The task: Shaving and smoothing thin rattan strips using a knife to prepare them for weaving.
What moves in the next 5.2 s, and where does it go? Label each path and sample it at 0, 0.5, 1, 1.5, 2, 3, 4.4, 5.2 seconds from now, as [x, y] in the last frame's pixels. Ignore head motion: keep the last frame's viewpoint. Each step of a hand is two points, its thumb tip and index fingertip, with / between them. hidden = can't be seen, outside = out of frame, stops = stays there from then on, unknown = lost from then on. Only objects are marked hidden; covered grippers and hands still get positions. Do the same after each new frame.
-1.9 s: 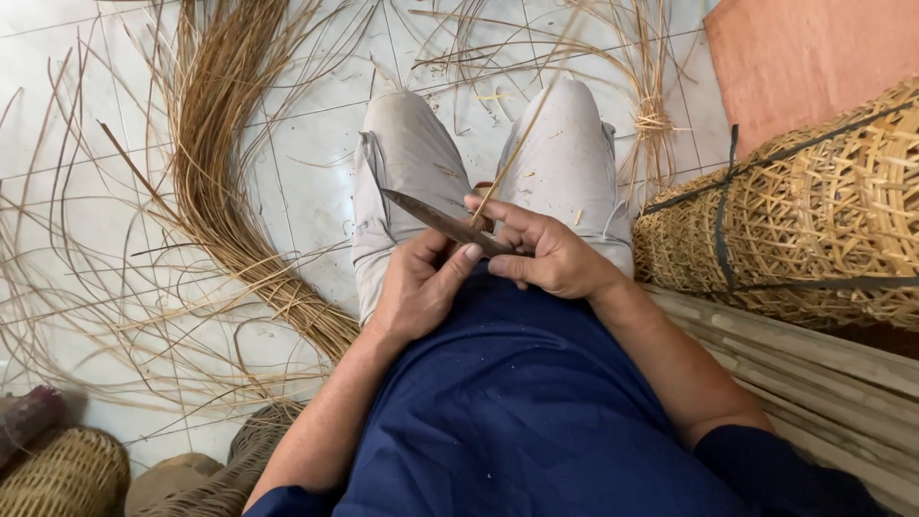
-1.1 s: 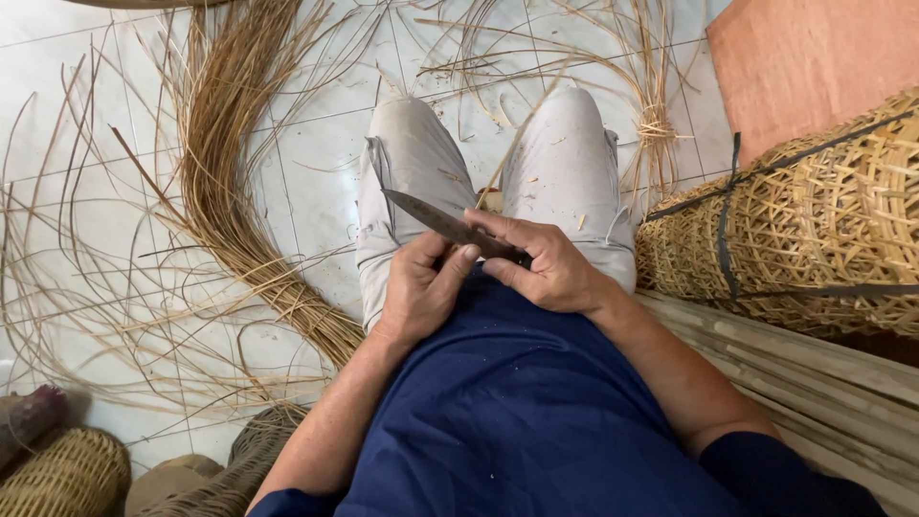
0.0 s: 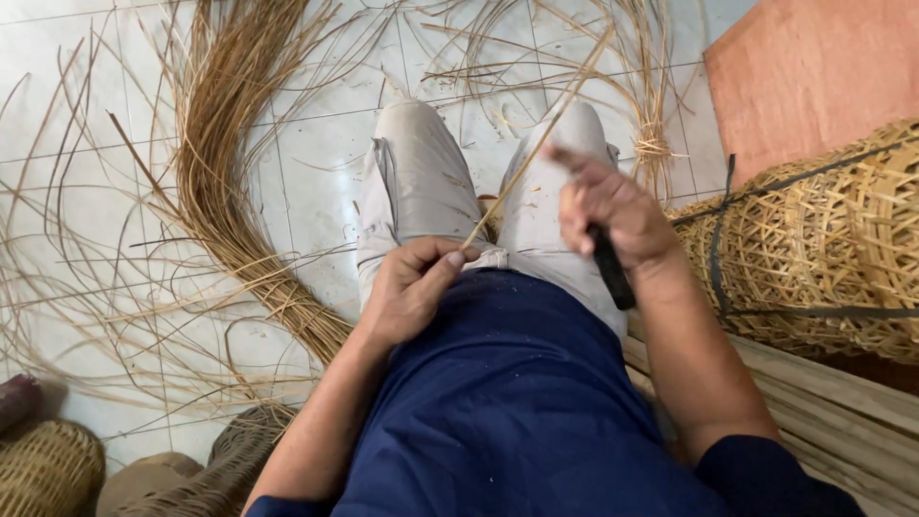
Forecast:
black-handled knife: [586, 215] [543, 238] [508, 245] [574, 220] [537, 235] [498, 255] [487, 247] [621, 209]
thin rattan strip: [528, 158] [530, 147] [543, 162] [536, 173] [541, 162] [539, 163] [504, 137] [498, 150]
left hand: [461, 248]/[477, 249] [462, 240]/[474, 242] [461, 248]/[468, 257] [456, 260]/[460, 271] [463, 249]/[474, 248] [468, 245]/[476, 253] [468, 248]/[464, 261] [436, 245]/[450, 231]
right hand: [569, 208]/[545, 155] [540, 232]/[510, 216] [521, 251]/[484, 200] [554, 228]/[538, 209] [531, 245]/[502, 195] [502, 272]/[470, 211] [482, 264]/[471, 217] [619, 166]/[594, 138]

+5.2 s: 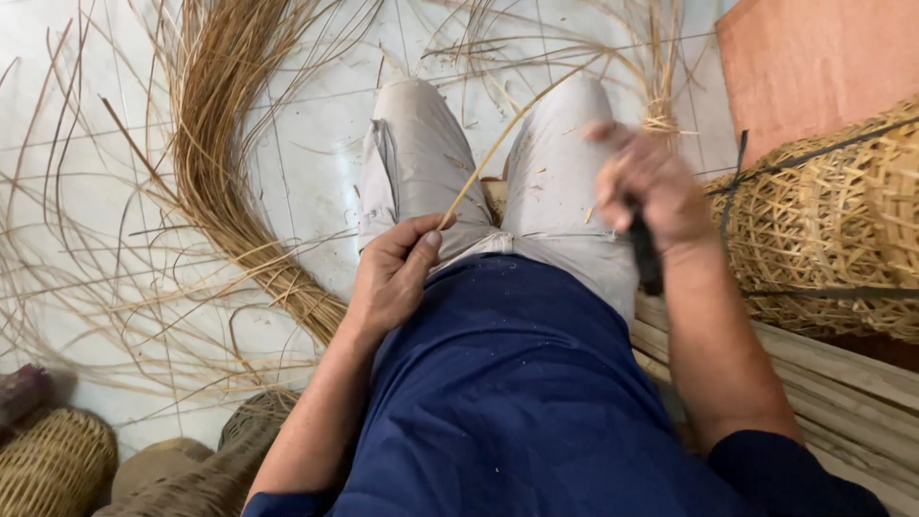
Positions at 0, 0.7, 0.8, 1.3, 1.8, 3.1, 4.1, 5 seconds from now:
black-handled knife: [629, 197] [510, 236] [585, 205] [614, 190] [571, 219] [516, 246] [503, 241] [488, 241]
thin rattan strip: [503, 136] [552, 170] [541, 159] [542, 162] [550, 159] [551, 164] [552, 166] [550, 156]
left hand: [439, 235]/[453, 221] [460, 237]/[464, 253] [450, 246]/[456, 259] [451, 246]/[453, 255] [459, 239]/[464, 241] [460, 246]/[468, 244] [462, 245]/[475, 241] [486, 234]/[492, 239]
right hand: [628, 152]/[602, 122] [519, 243]/[484, 198] [563, 201]/[538, 147] [595, 168]/[575, 110] [572, 200]/[535, 162] [531, 249]/[489, 206] [503, 253]/[473, 202] [491, 259]/[486, 207]

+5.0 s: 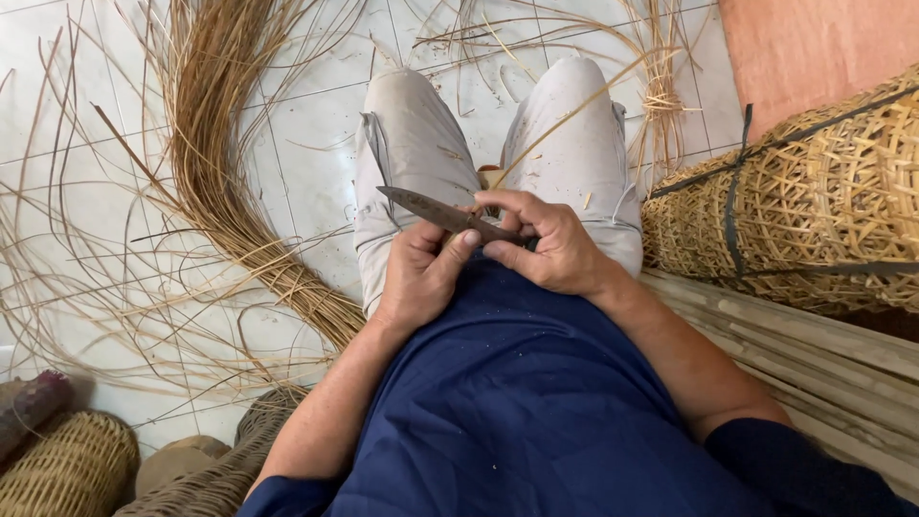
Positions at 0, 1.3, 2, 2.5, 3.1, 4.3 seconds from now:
black-handled knife: [484, 230] [516, 219] [502, 234] [535, 222] [607, 148] [575, 165]
thin rattan strip: [543, 138] [554, 158] [558, 148] [552, 152] [530, 135] [509, 157]
left hand: [479, 223]/[486, 228] [475, 223]/[485, 219] [460, 236]/[464, 242] [455, 231]/[463, 241] [445, 235]/[453, 244] [449, 235]/[458, 251]
right hand: [488, 247]/[480, 194] [524, 225]/[496, 176] [515, 228]/[486, 195] [526, 218]/[498, 177] [585, 136]/[561, 92] [557, 159]/[538, 102]

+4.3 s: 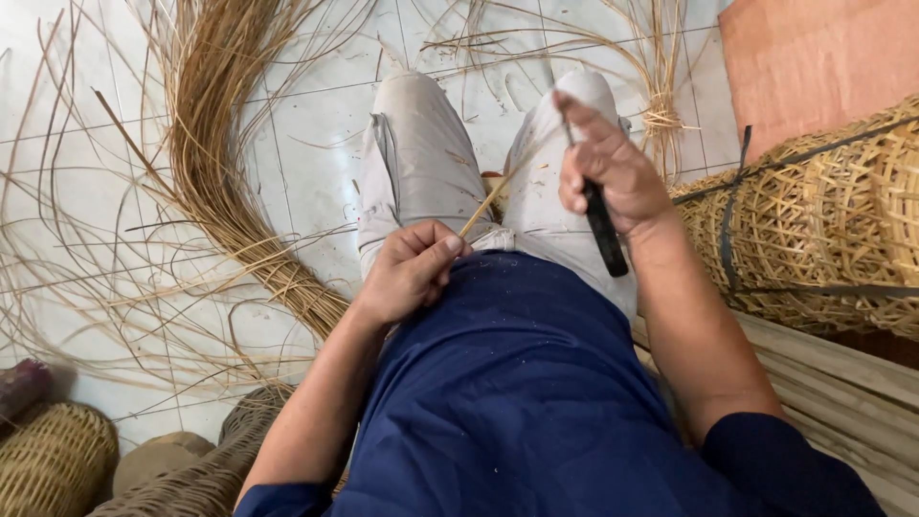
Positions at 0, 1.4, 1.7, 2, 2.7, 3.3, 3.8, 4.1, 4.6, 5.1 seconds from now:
black-handled knife: [584, 175] [511, 218] [498, 237] [493, 234] [484, 232] [504, 222] [499, 230] [584, 195] [516, 240] [492, 248]
thin rattan strip: [520, 164] [523, 169] [529, 135] [533, 143] [543, 120] [547, 149] [544, 153] [528, 148] [549, 152] [533, 152]
left hand: [456, 238]/[463, 255] [456, 243]/[456, 261] [479, 240]/[474, 241] [475, 228]/[485, 242] [475, 225]/[476, 239] [474, 223]/[486, 215] [457, 247]/[476, 219] [433, 270]/[452, 234] [471, 241]/[490, 216] [462, 241]/[467, 250]
right hand: [568, 168]/[551, 112] [515, 237]/[483, 208] [502, 251]/[472, 210] [498, 249]/[471, 202] [487, 248]/[473, 203] [505, 240]/[490, 201] [504, 242]/[486, 208] [574, 166]/[556, 160] [527, 248]/[498, 201] [506, 251]/[473, 210]

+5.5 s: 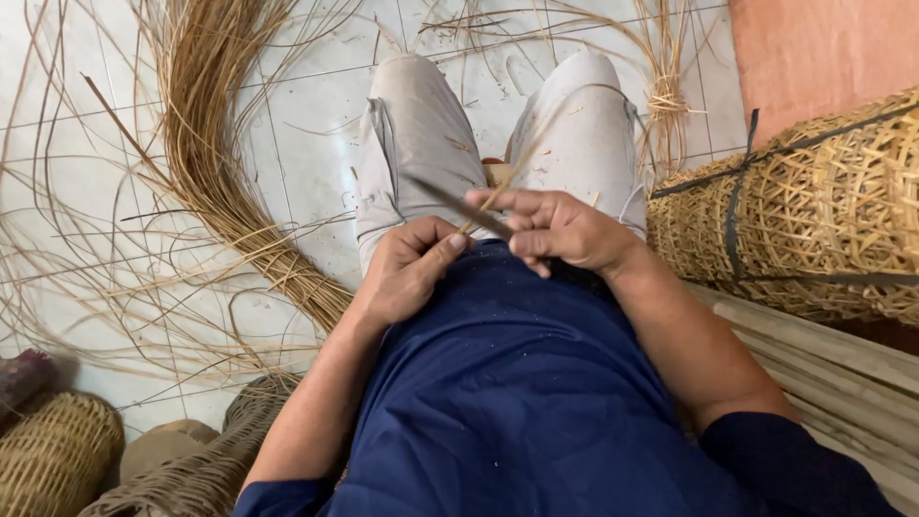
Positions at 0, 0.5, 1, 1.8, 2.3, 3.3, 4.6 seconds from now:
black-handled knife: [503, 231] [526, 212] [581, 194] [488, 228] [485, 224] [562, 186] [515, 203]
thin rattan strip: [534, 144] [546, 136] [551, 131] [529, 112] [521, 98] [533, 130] [505, 139]
left hand: [462, 240]/[467, 251] [470, 228]/[479, 240] [461, 222]/[476, 229] [465, 215]/[473, 237] [467, 214]/[473, 223] [446, 229]/[452, 235] [447, 240]/[463, 220]
right hand: [533, 214]/[515, 184] [522, 221]/[491, 181] [564, 178]/[540, 128] [497, 242]/[476, 174] [485, 238]/[467, 193] [549, 180]/[529, 143] [518, 211]/[494, 167]

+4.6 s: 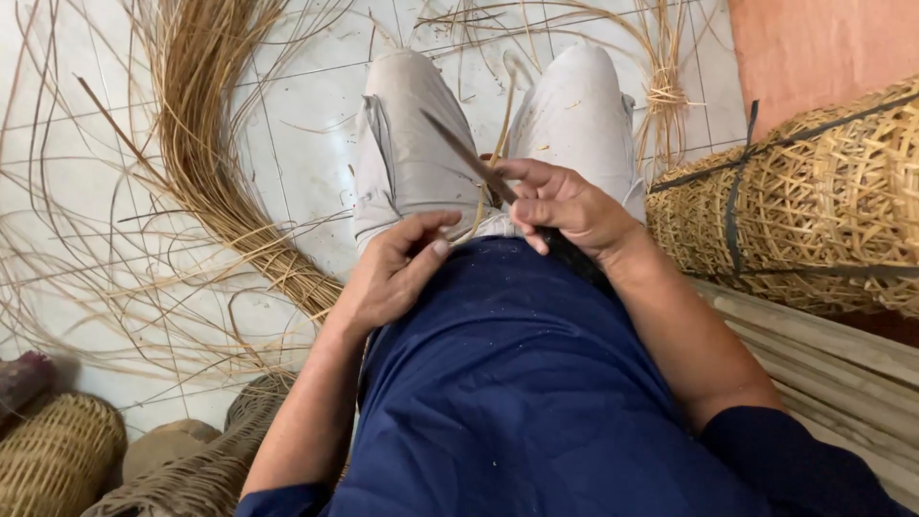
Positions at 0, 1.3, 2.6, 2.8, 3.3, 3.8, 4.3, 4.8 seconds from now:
black-handled knife: [514, 201] [501, 199] [477, 234] [506, 207] [495, 222] [483, 220] [493, 224] [609, 192]
thin rattan strip: [503, 136] [500, 131] [532, 127] [534, 136] [542, 132] [494, 134] [482, 148] [470, 143]
left hand: [446, 239]/[462, 218] [470, 206]/[475, 201] [441, 222]/[449, 228] [451, 225]/[459, 233] [462, 229]/[470, 219] [471, 218]/[477, 223] [478, 232]/[477, 221] [450, 213]/[463, 194]
right hand: [516, 209]/[491, 165] [498, 214]/[488, 174] [492, 242]/[456, 192] [515, 219]/[482, 172] [502, 240]/[472, 188] [490, 241]/[482, 189] [500, 240]/[474, 199] [599, 169]/[560, 130]

